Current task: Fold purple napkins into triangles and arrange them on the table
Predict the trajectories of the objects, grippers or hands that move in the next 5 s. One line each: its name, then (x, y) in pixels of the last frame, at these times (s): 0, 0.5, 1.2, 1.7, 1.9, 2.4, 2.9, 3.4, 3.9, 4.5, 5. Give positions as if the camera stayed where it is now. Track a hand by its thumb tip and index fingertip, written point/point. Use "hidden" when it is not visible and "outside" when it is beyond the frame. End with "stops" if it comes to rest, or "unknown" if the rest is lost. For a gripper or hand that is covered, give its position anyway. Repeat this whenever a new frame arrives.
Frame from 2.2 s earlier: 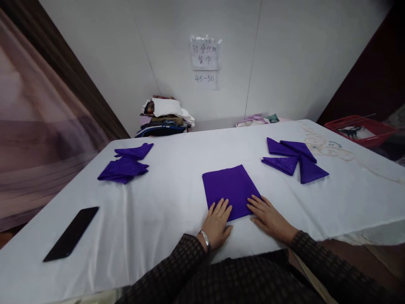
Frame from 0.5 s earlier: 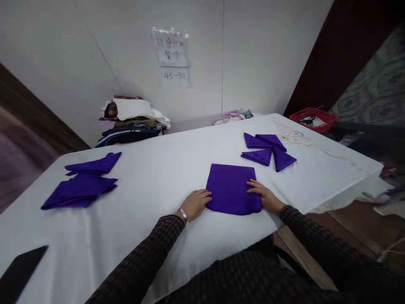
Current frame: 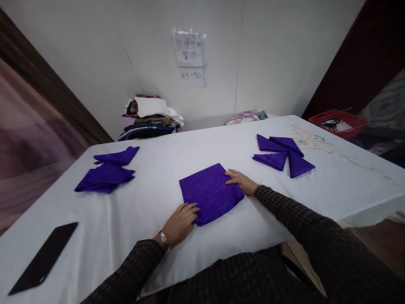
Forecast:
purple cloth napkin: (211, 193) (213, 190) (210, 186) stops
left hand: (190, 223)/(199, 220) (213, 213)/(214, 216) (196, 192)/(193, 186) (187, 191)/(185, 186) (184, 193)/(181, 187) (181, 197)/(181, 191) stops
right hand: (231, 186)/(226, 185) (236, 222)/(225, 197) (220, 182)/(217, 173) (219, 175)/(216, 168) (219, 175)/(216, 167) (218, 173)/(215, 166) (218, 173)/(216, 166) (217, 174)/(216, 165) (216, 171)/(214, 164) (213, 171)/(211, 163) (200, 186)/(202, 174)

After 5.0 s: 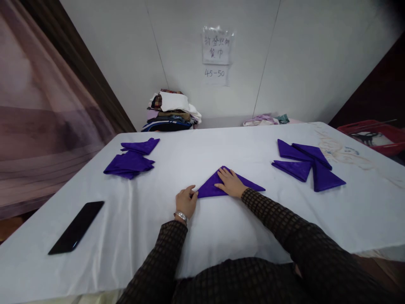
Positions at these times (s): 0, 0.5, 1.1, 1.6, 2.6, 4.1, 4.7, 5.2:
purple cloth napkin: (223, 184) (224, 184) (223, 184) (227, 183) (229, 208) (231, 203) stops
left hand: (196, 193)/(196, 187) (195, 193)/(196, 187) (196, 192)/(196, 186) (196, 192)/(197, 185) (221, 204)/(223, 209) (235, 197)/(232, 197) stops

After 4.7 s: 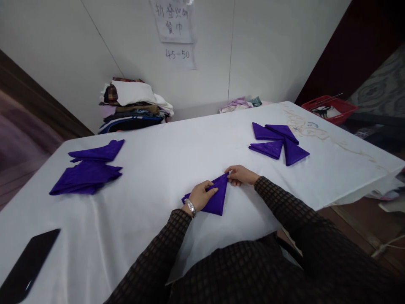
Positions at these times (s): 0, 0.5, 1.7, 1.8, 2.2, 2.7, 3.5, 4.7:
left hand: (217, 188)/(215, 189) (218, 187)/(216, 188) (217, 181)/(219, 178) (219, 180)/(222, 178) (223, 183)/(224, 183) (229, 187)/(227, 188) (229, 181)/(225, 191) (225, 174)/(223, 178)
right hand: (226, 178)/(225, 175) (226, 176)/(227, 177) (220, 183)/(225, 187) (221, 183)/(225, 186) (227, 185)/(222, 181) (230, 185)/(231, 185) (229, 188)/(233, 192) (228, 184)/(231, 187)

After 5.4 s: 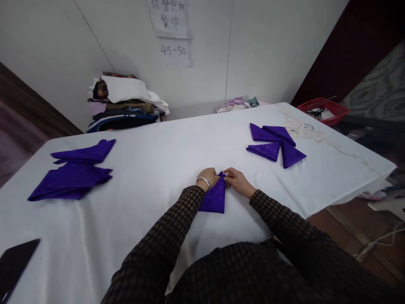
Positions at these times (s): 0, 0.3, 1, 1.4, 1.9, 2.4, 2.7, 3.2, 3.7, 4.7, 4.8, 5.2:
left hand: (221, 177)/(216, 177) (218, 177)/(216, 178) (216, 176)/(215, 178) (219, 176)/(215, 179) (205, 190)/(202, 187) (181, 206)/(180, 204) (185, 207)/(185, 198) (186, 207)/(189, 199) (188, 208)/(192, 202) (229, 201)/(223, 184) stops
right hand: (225, 179)/(224, 174) (224, 177)/(222, 172) (222, 175)/(219, 170) (223, 174)/(219, 171) (222, 174)/(220, 173) (223, 174)/(222, 174) (224, 174)/(223, 174) (226, 174)/(225, 175) (225, 174)/(224, 174) (224, 174)/(225, 175) (225, 171)/(224, 172) (205, 202)/(200, 186)

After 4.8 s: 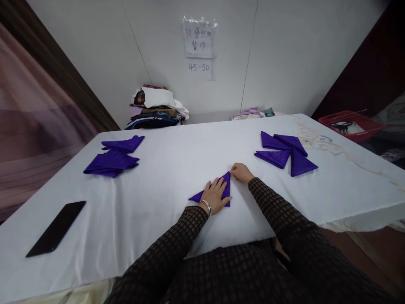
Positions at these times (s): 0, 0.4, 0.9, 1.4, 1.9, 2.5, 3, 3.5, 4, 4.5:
left hand: (230, 198)/(227, 183) (229, 198)/(229, 182) (230, 198)/(228, 183) (226, 201)/(227, 186) (226, 201)/(227, 186) (225, 201)/(227, 186) (225, 201)/(227, 185) (198, 207)/(193, 190) (224, 215)/(217, 192) (198, 210)/(191, 195)
right hand: (231, 171)/(230, 173) (209, 193)/(206, 180) (217, 182)/(216, 172) (237, 175)/(233, 170) (230, 177)/(229, 178) (214, 183)/(211, 174) (209, 188)/(209, 175) (208, 192)/(208, 178) stops

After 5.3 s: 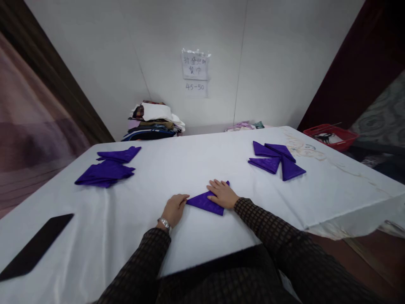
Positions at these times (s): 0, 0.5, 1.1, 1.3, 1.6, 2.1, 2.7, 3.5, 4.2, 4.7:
purple cloth napkin: (212, 200) (212, 200) (212, 200) (212, 200) (212, 198) (208, 189) (208, 192) stops
left hand: (185, 200)/(190, 198) (220, 213)/(212, 193) (221, 215)/(211, 194) (220, 215)/(211, 194) (214, 212)/(211, 194) (205, 180)/(204, 188) (219, 196)/(215, 183) (219, 200)/(214, 184) (214, 201)/(216, 186) (217, 200)/(213, 184)
right hand: (208, 198)/(207, 187) (210, 196)/(207, 185) (220, 182)/(218, 174) (227, 177)/(224, 170) (230, 197)/(218, 187) (223, 187)/(219, 181) (226, 192)/(227, 189) (219, 209)/(216, 189) (201, 202)/(200, 181) (214, 208)/(212, 187)

